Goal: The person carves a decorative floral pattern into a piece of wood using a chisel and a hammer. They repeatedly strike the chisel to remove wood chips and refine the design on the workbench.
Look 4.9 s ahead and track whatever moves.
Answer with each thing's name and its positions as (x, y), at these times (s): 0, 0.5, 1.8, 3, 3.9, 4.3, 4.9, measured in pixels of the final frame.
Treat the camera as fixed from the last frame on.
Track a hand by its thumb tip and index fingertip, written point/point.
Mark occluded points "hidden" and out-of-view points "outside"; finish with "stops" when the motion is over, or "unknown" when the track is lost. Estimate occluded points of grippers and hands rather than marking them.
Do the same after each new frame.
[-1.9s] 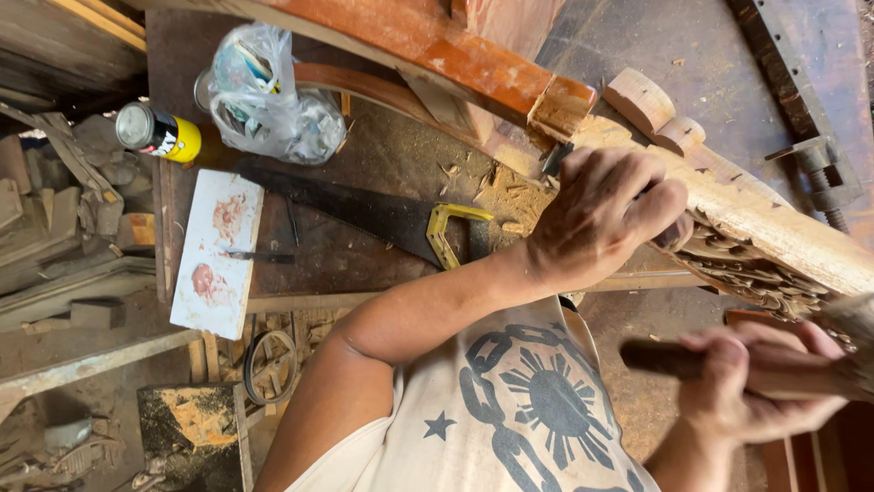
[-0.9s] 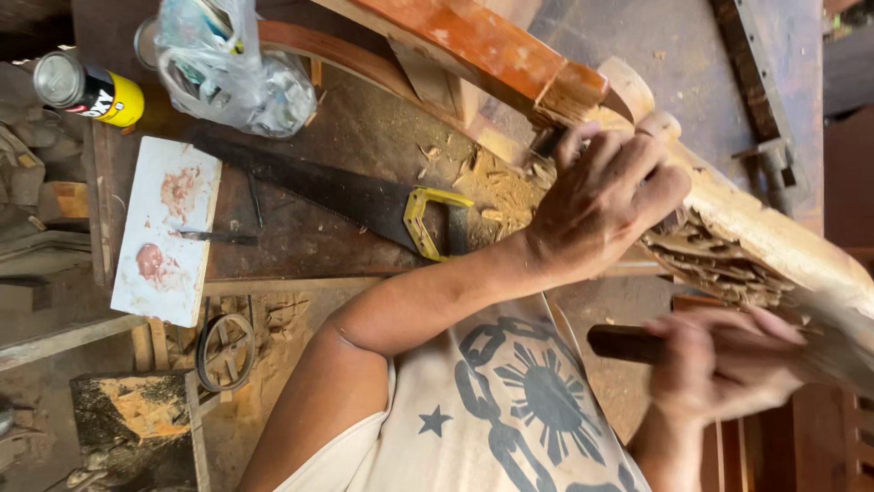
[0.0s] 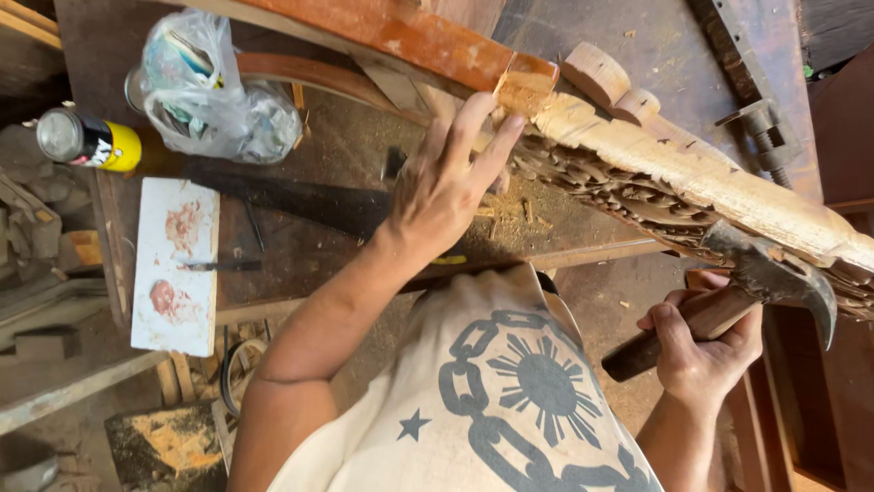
claw hammer with wooden handle: (713, 313) (696, 321) (671, 318) (738, 324) (760, 278) (815, 308) (742, 287)
wood chisel with dark handle: (448, 174) (459, 170) (465, 176) (563, 204) (581, 164) (594, 159) (582, 163)
left hand: (487, 156)/(511, 127) (511, 136)/(496, 137) (508, 150)/(520, 145) (627, 225)/(623, 225) (651, 154)/(631, 153) (645, 135)/(635, 147) (654, 143)/(633, 140)
right hand: (666, 304)/(700, 283) (653, 314)/(678, 292) (631, 316)/(659, 288) (687, 322)/(718, 296) (722, 270)/(740, 244) (738, 289)/(744, 280) (689, 281)/(734, 229)

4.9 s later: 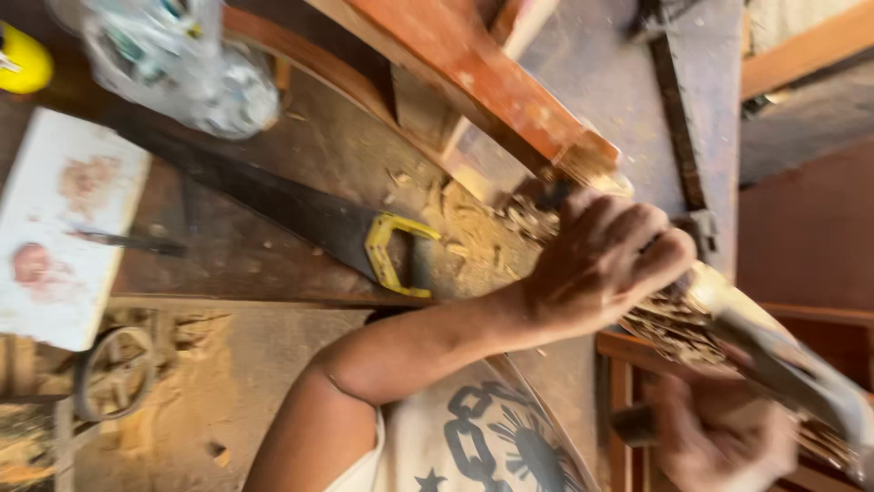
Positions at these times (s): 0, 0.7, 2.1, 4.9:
claw hammer with wooden handle: (731, 406) (748, 412) (622, 396) hidden
wood chisel with dark handle: (621, 242) (616, 219) (486, 193) (606, 116)
left hand: (695, 250)/(686, 244) (666, 223)/(666, 225) (528, 202)/(545, 178) (633, 140)/(626, 119)
right hand: (681, 384)/(735, 350) (676, 361)/(728, 354) (590, 387)/(609, 389) (684, 301)/(719, 275)

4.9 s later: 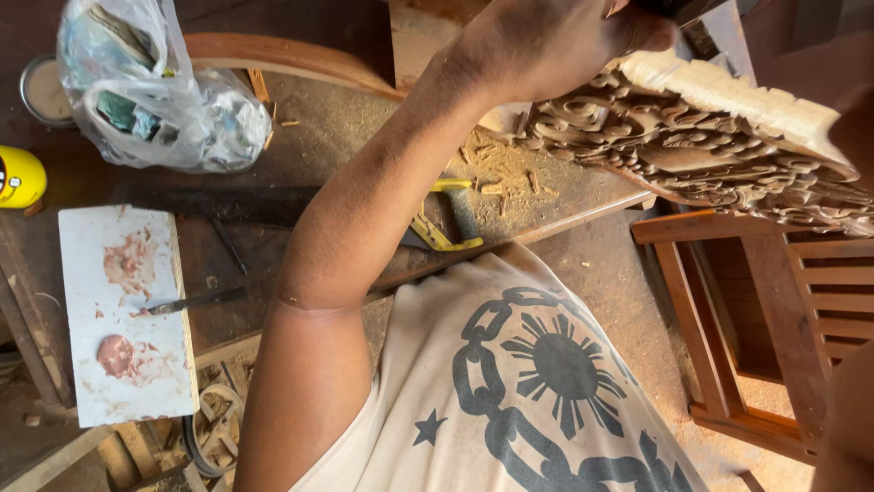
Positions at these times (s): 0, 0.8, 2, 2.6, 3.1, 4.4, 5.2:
claw hammer with wooden handle: hidden (776, 83) (756, 294) (756, 289) (804, 292) (824, 294) (727, 248)
wood chisel with dark handle: (635, 21) (630, 14) (646, 140) (645, 143) (653, 134) (654, 125) (628, 133)
left hand: (677, 33)/(657, 13) (667, 40)/outside (706, 137)/(703, 130) (700, 134)/(700, 130) (698, 127)/(716, 116) (716, 121)/(729, 100) (692, 128)/(695, 118)
right hand: (791, 175)/(826, 131) (793, 147)/(866, 30) (723, 289)/(747, 274) (726, 283)/(751, 265) (786, 277)/(822, 255) (824, 258)/outside (715, 243)/(763, 211)

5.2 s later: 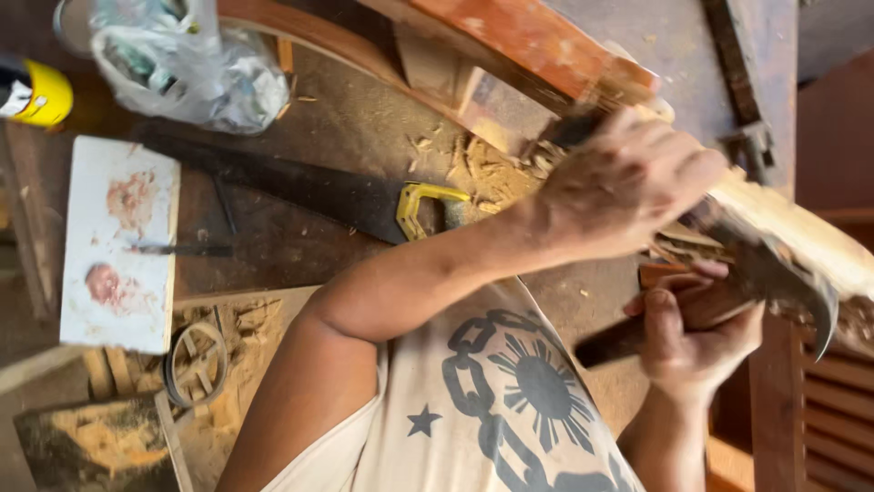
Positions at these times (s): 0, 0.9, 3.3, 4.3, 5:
claw hammer with wooden handle: (710, 305) (682, 325) (719, 321) hidden hidden
wood chisel with dark handle: (631, 172) (522, 143) hidden (646, 41) (660, 21)
left hand: (695, 178)/(699, 169) (568, 146)/(599, 98) (672, 71)/(660, 64) (650, 96)/(693, 0) (660, 94)/(694, 31)
right hand: (699, 297)/(752, 274) (649, 317)/(673, 294) (672, 324)/(712, 296) (854, 177)/outside (799, 158)/(776, 62)

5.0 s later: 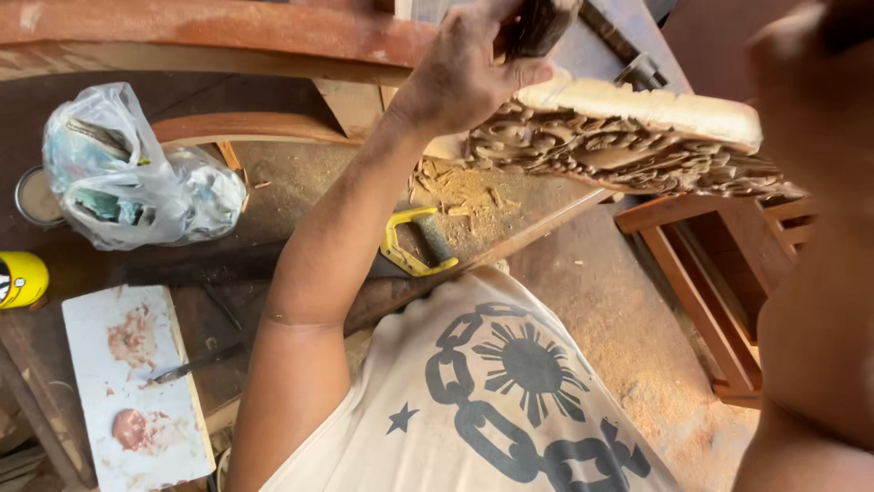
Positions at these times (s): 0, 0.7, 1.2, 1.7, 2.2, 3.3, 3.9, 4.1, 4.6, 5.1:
claw hammer with wooden handle: hidden (734, 85) (733, 87) (691, 67) (642, 9) (735, 68) (729, 80) (712, 79) (706, 79) (676, 19)
wood chisel with dark handle: (530, 30) (503, 49) (518, 45) (522, 45) (509, 56) (507, 135) (530, 40) (529, 39) (537, 45) (538, 57)
left hand: (557, 81)/(559, 27) (519, 55)/(519, 54) (538, 62)/(529, 55) (540, 73)/(533, 43) (543, 86)/(541, 31) (530, 121)/(532, 102) (547, 72)/(540, 33) (547, 85)/(538, 33) (550, 91)/(534, 35) (563, 94)/(545, 33)
right hand: (673, 75)/(612, 15) (724, 130)/(709, 40) (720, 138)/(704, 36) (720, 92)/outside (708, 80)/outside (731, 105)/(724, 4) (736, 122)/(724, 1) (724, 121)/outside (723, 116)/(710, 10) (747, 80)/(725, 27)

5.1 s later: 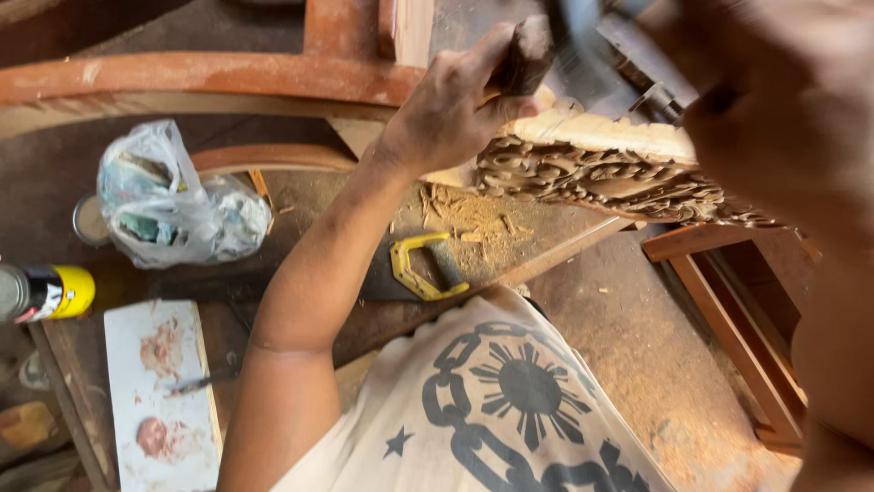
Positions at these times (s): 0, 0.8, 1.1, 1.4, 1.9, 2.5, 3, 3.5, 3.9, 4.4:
claw hammer with wooden handle: (649, 27) (613, 50) (626, 51) (663, 105) (672, 101) (666, 59) (576, 56) (571, 68) (568, 77) (713, 88)
wood chisel with dark handle: (519, 68) (506, 79) (498, 73) (462, 130) (475, 48) (477, 55) (478, 80) (479, 76) (484, 80) (456, 133)
left hand: (545, 104)/(525, 45) (526, 120)/(520, 63) (518, 102)/(512, 57) (490, 144)/(486, 131) (490, 82)/(492, 40) (491, 95)/(491, 43) (497, 108)/(496, 60) (493, 111)/(487, 64) (520, 103)/(510, 61) (482, 133)/(484, 115)
right hand: (726, 85)/(696, 33) (704, 93)/(669, 27) (663, 104)/(628, 40) (687, 128)/(669, 35) (694, 133)/(686, 31) (699, 98)/(659, 3) (646, 80)/outside (651, 62)/outside (644, 83)/(573, 11) (692, 134)/(687, 56)

